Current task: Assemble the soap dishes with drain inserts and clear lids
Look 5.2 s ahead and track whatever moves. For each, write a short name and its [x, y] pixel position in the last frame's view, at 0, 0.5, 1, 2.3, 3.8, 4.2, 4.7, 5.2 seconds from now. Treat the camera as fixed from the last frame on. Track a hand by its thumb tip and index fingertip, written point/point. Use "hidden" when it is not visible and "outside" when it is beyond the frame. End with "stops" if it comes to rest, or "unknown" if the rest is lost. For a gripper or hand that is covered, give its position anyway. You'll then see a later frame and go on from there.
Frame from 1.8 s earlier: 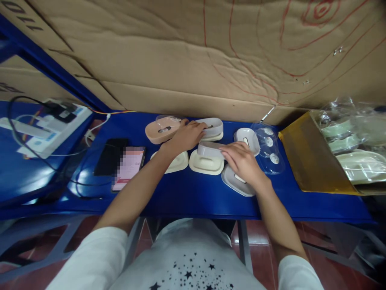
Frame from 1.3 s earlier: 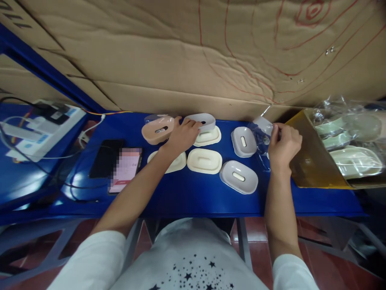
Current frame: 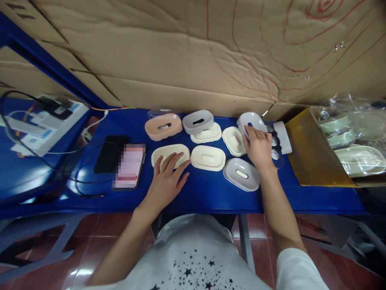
peach drain insert: [163, 126] [163, 126] [163, 126] [163, 126] [163, 126] [163, 126] [160, 134] [185, 170]
grey drain insert: [242, 174] [237, 171] [244, 170] [270, 168] stops
cream soap dish base: [171, 157] [169, 157] [169, 157] [173, 167] [182, 177] [186, 176] [186, 176] [189, 184]
cream soap dish base: [207, 158] [207, 158] [207, 158] [210, 156] [197, 164] [209, 154] [214, 152] [214, 153]
cream soap dish base: hidden hidden [227, 192] [235, 177] stops
left hand: [186, 172]/[192, 162] [179, 179]/[185, 169] [212, 200]/[218, 191] [176, 181]/[179, 176] [179, 189]/[178, 170] [169, 163]/[172, 151] [156, 141]/[161, 138] [176, 188]/[181, 179]
right hand: [245, 136]/[245, 127] [236, 177]/[236, 165] [246, 187]/[241, 174] [222, 174]/[217, 165] [204, 179]/[191, 172] [215, 167]/[205, 161] [221, 166]/[212, 158] [199, 186]/[191, 173]

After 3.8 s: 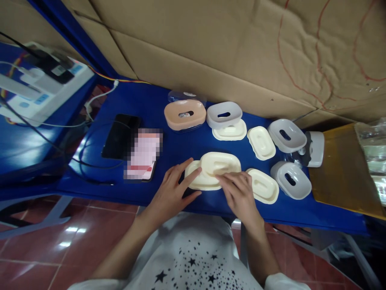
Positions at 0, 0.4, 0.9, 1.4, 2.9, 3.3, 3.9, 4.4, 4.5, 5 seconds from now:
peach drain insert: [185, 114] [185, 114] [185, 125] [207, 170] [209, 179] [210, 178] [195, 148] stops
cream soap dish base: [202, 177] [206, 176] [206, 176] [208, 185] hidden hidden hidden hidden hidden hidden
cream soap dish base: [221, 165] [234, 155] [237, 153] [237, 155] [237, 155] [237, 155] [237, 155] [237, 155] [232, 162] [217, 186]
clear lid with sticker: hidden hidden [191, 140] [191, 140] [206, 178] [208, 177] [194, 147] stops
left hand: [197, 188]/[201, 170] [190, 160]/[195, 147] [182, 134]/[185, 130] [195, 188]/[203, 181] [205, 195]/[214, 180] [204, 194]/[215, 180] [201, 144]/[201, 128] [233, 178]/[235, 171] [224, 185]/[230, 182] [207, 200]/[215, 195]
right hand: [226, 183]/[215, 174] [238, 172]/[228, 163] [243, 171]/[235, 160] [220, 189]/[215, 176] [217, 195]/[217, 181] [220, 194]/[220, 180] [220, 193]/[221, 176] [254, 198]/[254, 187] [258, 201]/[258, 190] [237, 129]/[232, 120]

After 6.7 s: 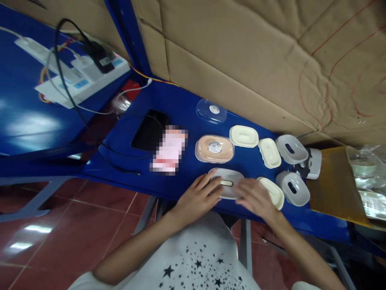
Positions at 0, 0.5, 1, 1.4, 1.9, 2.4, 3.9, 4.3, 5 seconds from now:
grey drain insert: [226, 183] [225, 184] [228, 183] [230, 185] [226, 179] [221, 149] [223, 146] stops
grey drain insert: [294, 188] [294, 188] [294, 188] [294, 188] [294, 188] [294, 188] [235, 181] [238, 180] [241, 180]
cream soap dish base: [244, 136] [244, 136] [244, 136] [244, 136] [244, 136] [246, 145] hidden hidden hidden
clear lid with sticker: [212, 111] [210, 114] [251, 166] [230, 184] [227, 178] [222, 148] [224, 145] stops
clear lid with sticker: [302, 173] [302, 173] [302, 173] [302, 173] [302, 173] [302, 173] [302, 173] [298, 176] [249, 179]
left hand: [219, 198]/[222, 189] [220, 197]/[222, 189] [219, 197]/[223, 176] [218, 200]/[222, 174] [215, 192]/[227, 178] [214, 163]/[223, 147] [224, 192]/[235, 182] [226, 191]/[238, 182] [231, 192]/[240, 168]
right hand: [238, 191]/[234, 184] [210, 127]/[211, 109] [253, 185]/[260, 163] [229, 201]/[230, 185] [229, 197]/[230, 180] [244, 164]/[244, 152] [266, 189]/[266, 178] [289, 184]/[294, 179] [252, 199]/[250, 188]

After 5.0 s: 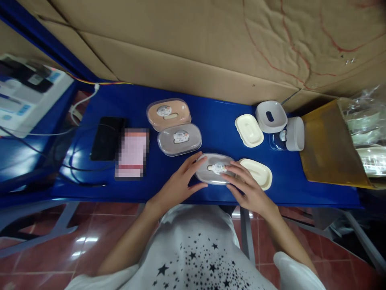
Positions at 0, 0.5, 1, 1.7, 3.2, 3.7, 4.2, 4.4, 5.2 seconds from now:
grey drain insert: [295, 134] [295, 134] [295, 134] [295, 134] [295, 134] [295, 134] [295, 134] [300, 128] [218, 178]
grey drain insert: [215, 169] [216, 168] [225, 151] [208, 112] stops
cream soap dish base: [249, 130] [249, 130] [249, 130] [246, 127] [218, 173] [219, 171] [218, 173] [215, 177] hidden
cream soap dish base: [256, 173] [256, 173] [256, 173] [256, 173] [220, 168] [222, 165] [236, 146] stops
clear lid with sticker: [216, 168] [217, 167] [226, 150] [209, 109] stops
left hand: [206, 183]/[207, 157] [207, 181]/[210, 160] [199, 168]/[202, 148] [181, 161]/[181, 146] [208, 181]/[213, 173] [210, 177]/[216, 168] [208, 182]/[210, 180] [203, 186]/[205, 186] [203, 189]/[211, 181]
right hand: [229, 186]/[220, 176] [228, 184]/[219, 170] [230, 168]/[227, 151] [235, 140]/[234, 122] [229, 187]/[225, 182] [233, 184]/[226, 178] [249, 162]/[245, 154] [271, 144]/[279, 133] [224, 199]/[216, 189]

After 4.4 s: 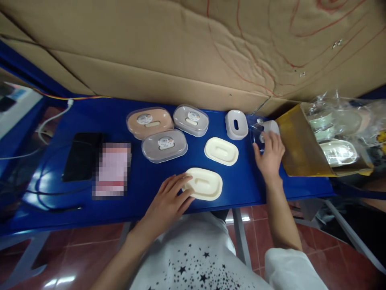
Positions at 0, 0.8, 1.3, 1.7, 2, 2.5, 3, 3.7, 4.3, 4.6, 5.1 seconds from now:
grey drain insert: [272, 130] [204, 185] [199, 184] [203, 184] [201, 188] [187, 187] [188, 187] [191, 188] [206, 168] [202, 158] [198, 149]
cream soap dish base: [221, 151] [221, 151] [221, 151] [221, 151] [221, 151] [221, 151] [221, 151] [221, 151] [221, 151] [224, 143] [227, 183]
clear lid with sticker: [259, 138] [259, 138] [257, 137] [233, 179] [203, 187] [188, 186] [190, 186] [192, 187] [208, 167] [203, 157] [199, 148]
clear lid with sticker: [256, 122] [256, 122] [256, 122] [256, 122] [256, 122] [256, 122] [256, 122] [256, 122] [261, 140] [266, 152] [266, 152]
left hand: [191, 195]/[193, 194] [192, 198]/[199, 189] [192, 197]/[193, 191] [196, 199]/[195, 176] [193, 204]/[191, 176] [184, 206]/[180, 178] [184, 204]/[180, 176] [186, 205]/[185, 180] [200, 181]/[198, 164] [198, 171]/[193, 154] [216, 190]/[218, 187]
right hand: [252, 146]/[258, 136] [213, 205]/[204, 196] [241, 137]/[251, 125] [236, 190]/[237, 174] [211, 204]/[201, 194] [200, 202]/[185, 195] [199, 204]/[185, 192] [201, 208]/[189, 192] [255, 153]/[259, 142] [237, 167]/[234, 152] [247, 172]/[244, 164]

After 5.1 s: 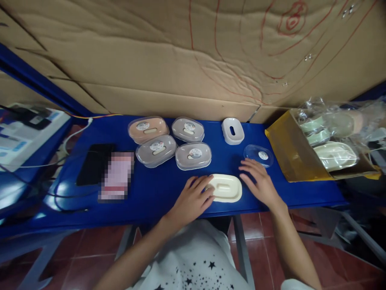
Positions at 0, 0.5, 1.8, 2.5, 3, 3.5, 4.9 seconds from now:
grey drain insert: [194, 155] [194, 155] [194, 155] [194, 155] [194, 155] [211, 155] [217, 153]
grey drain insert: [156, 151] [156, 151] [156, 151] [156, 151] [161, 150] [177, 154] [179, 155]
grey drain insert: [233, 130] [233, 154] [209, 186] [192, 191] [226, 178] stops
cream soap dish base: [223, 188] [200, 192] hidden hidden hidden hidden hidden
clear lid with sticker: [157, 149] [157, 149] [157, 149] [157, 149] [159, 148] [173, 151] hidden
clear lid with sticker: [194, 154] [194, 154] [194, 154] [194, 154] [194, 154] [212, 152] [226, 131]
clear lid with sticker: [259, 155] [259, 155] [230, 183] [193, 191] [237, 154] [241, 144] [241, 144]
left hand: [211, 195]/[214, 192] [187, 205]/[190, 192] [202, 204]/[205, 182] [189, 209]/[185, 179] [163, 160]/[161, 147] [173, 158]/[177, 148] [159, 133]/[159, 125]
right hand: [242, 176]/[238, 169] [234, 171]/[237, 166] [237, 198]/[237, 180] [208, 203]/[199, 188] [247, 163]/[246, 154] [214, 160]/[210, 147] [219, 131]/[216, 127]

